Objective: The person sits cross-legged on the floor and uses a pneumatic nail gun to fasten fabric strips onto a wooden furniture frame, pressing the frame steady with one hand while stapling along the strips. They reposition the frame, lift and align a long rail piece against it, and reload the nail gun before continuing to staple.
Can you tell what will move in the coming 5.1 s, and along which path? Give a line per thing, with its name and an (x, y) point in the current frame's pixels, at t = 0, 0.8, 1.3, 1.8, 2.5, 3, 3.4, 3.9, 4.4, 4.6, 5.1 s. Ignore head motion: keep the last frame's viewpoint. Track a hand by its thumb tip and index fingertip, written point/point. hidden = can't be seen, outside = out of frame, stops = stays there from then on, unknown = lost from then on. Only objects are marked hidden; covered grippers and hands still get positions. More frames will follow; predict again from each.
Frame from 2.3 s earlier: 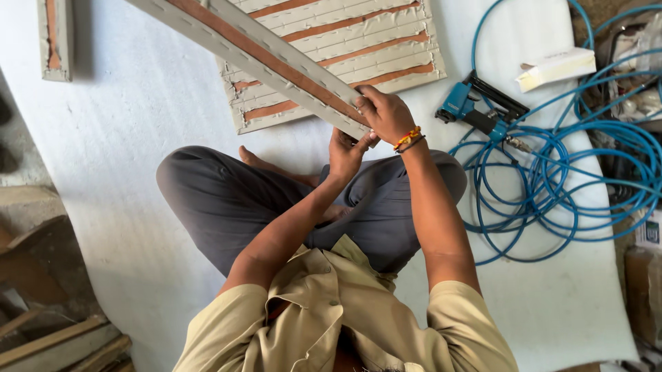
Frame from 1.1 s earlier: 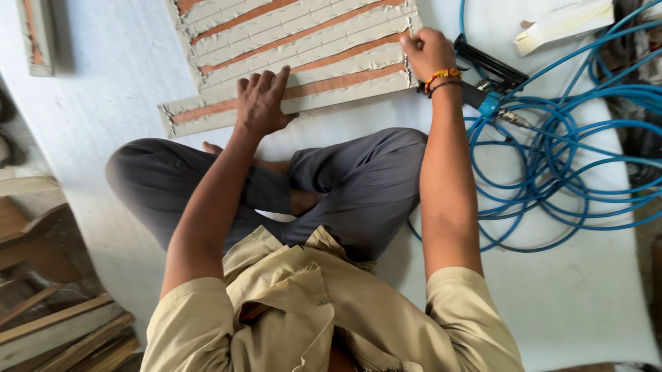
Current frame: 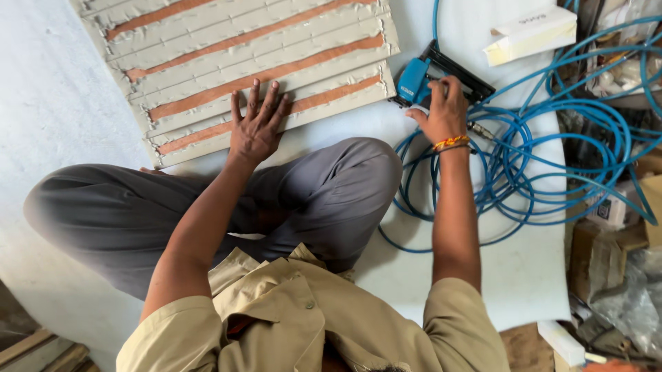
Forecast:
long fabric-wrapped wooden slat: (277, 112) (289, 117) (291, 116) (290, 118) (287, 121) (288, 123) (289, 123) (289, 121) (290, 117) stops
blue pneumatic staple gun: (437, 85) (469, 79) stops
left hand: (281, 129)/(288, 95) (308, 132)/(304, 97) (306, 130)/(304, 96) (304, 134)/(303, 98) (295, 136)/(300, 98) (307, 136)/(299, 98) (311, 129)/(314, 89) (305, 125)/(312, 91) (303, 129)/(310, 96) (306, 131)/(309, 95) (305, 130)/(305, 92)
right hand: (413, 110)/(431, 87) (403, 49)/(407, 38) (398, 48)/(402, 47) (395, 68)/(406, 58) (395, 71)/(405, 64) (395, 73)/(405, 66) (400, 72)/(406, 65) (395, 77)/(409, 65) (392, 75)/(400, 66) stops

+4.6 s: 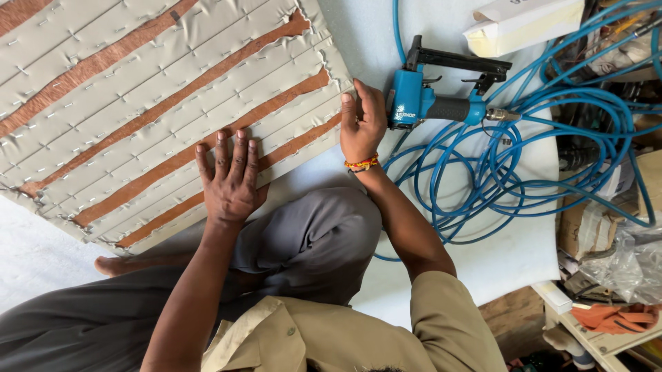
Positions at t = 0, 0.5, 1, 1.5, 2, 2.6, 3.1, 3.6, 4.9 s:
long fabric-wrapped wooden slat: (238, 175) (237, 172) (233, 173) (235, 173) (237, 175) (236, 180) (232, 188) (230, 191) (228, 191)
blue pneumatic staple gun: (441, 95) (441, 95) (441, 95) (441, 95) (441, 95) (447, 78) (412, 98) (406, 92) (363, 118)
left hand: (263, 174)/(253, 139) (261, 173)/(247, 137) (261, 174)/(259, 136) (263, 175)/(258, 138) (260, 162)/(260, 136) (274, 170)/(274, 134) (268, 164)/(278, 132) (267, 162)/(280, 135) (280, 160)/(288, 128)
right hand: (346, 95)/(354, 81) (343, 92)/(350, 77) (349, 93)/(349, 75) (348, 94)/(350, 77) (355, 104)/(357, 81) (441, 111)/(451, 84) (419, 110)/(412, 79) (415, 103)/(411, 76) (372, 127)/(361, 101)

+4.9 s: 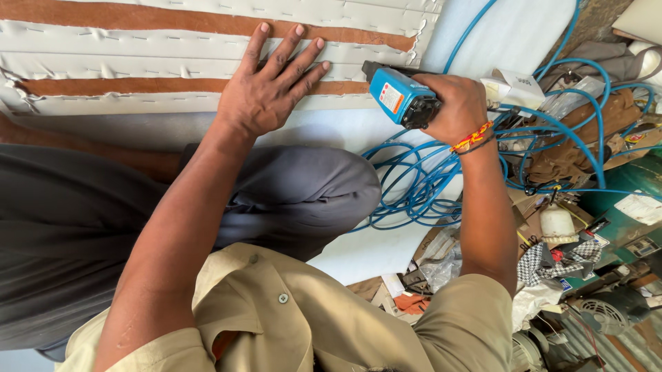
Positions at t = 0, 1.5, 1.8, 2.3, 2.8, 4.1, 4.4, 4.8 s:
long fabric-wrapped wooden slat: (217, 87) (230, 58) (238, 61) (237, 61) (238, 66) (204, 66) (205, 68) (191, 72)
blue pneumatic staple gun: (405, 95) (375, 69) (380, 71) (388, 70) (389, 69) (216, 55) (215, 49) (143, 54)
left hand: (299, 87)/(330, 61) outside outside outside outside outside outside outside/(46, 1)
right hand: (407, 107)/(413, 80) (374, 93)/(389, 81) (379, 95)/(393, 84) (386, 96)/(400, 86) (387, 98)/(401, 85) (236, 80)/(223, 45) (231, 71)/(230, 45) (171, 79)/(157, 49)

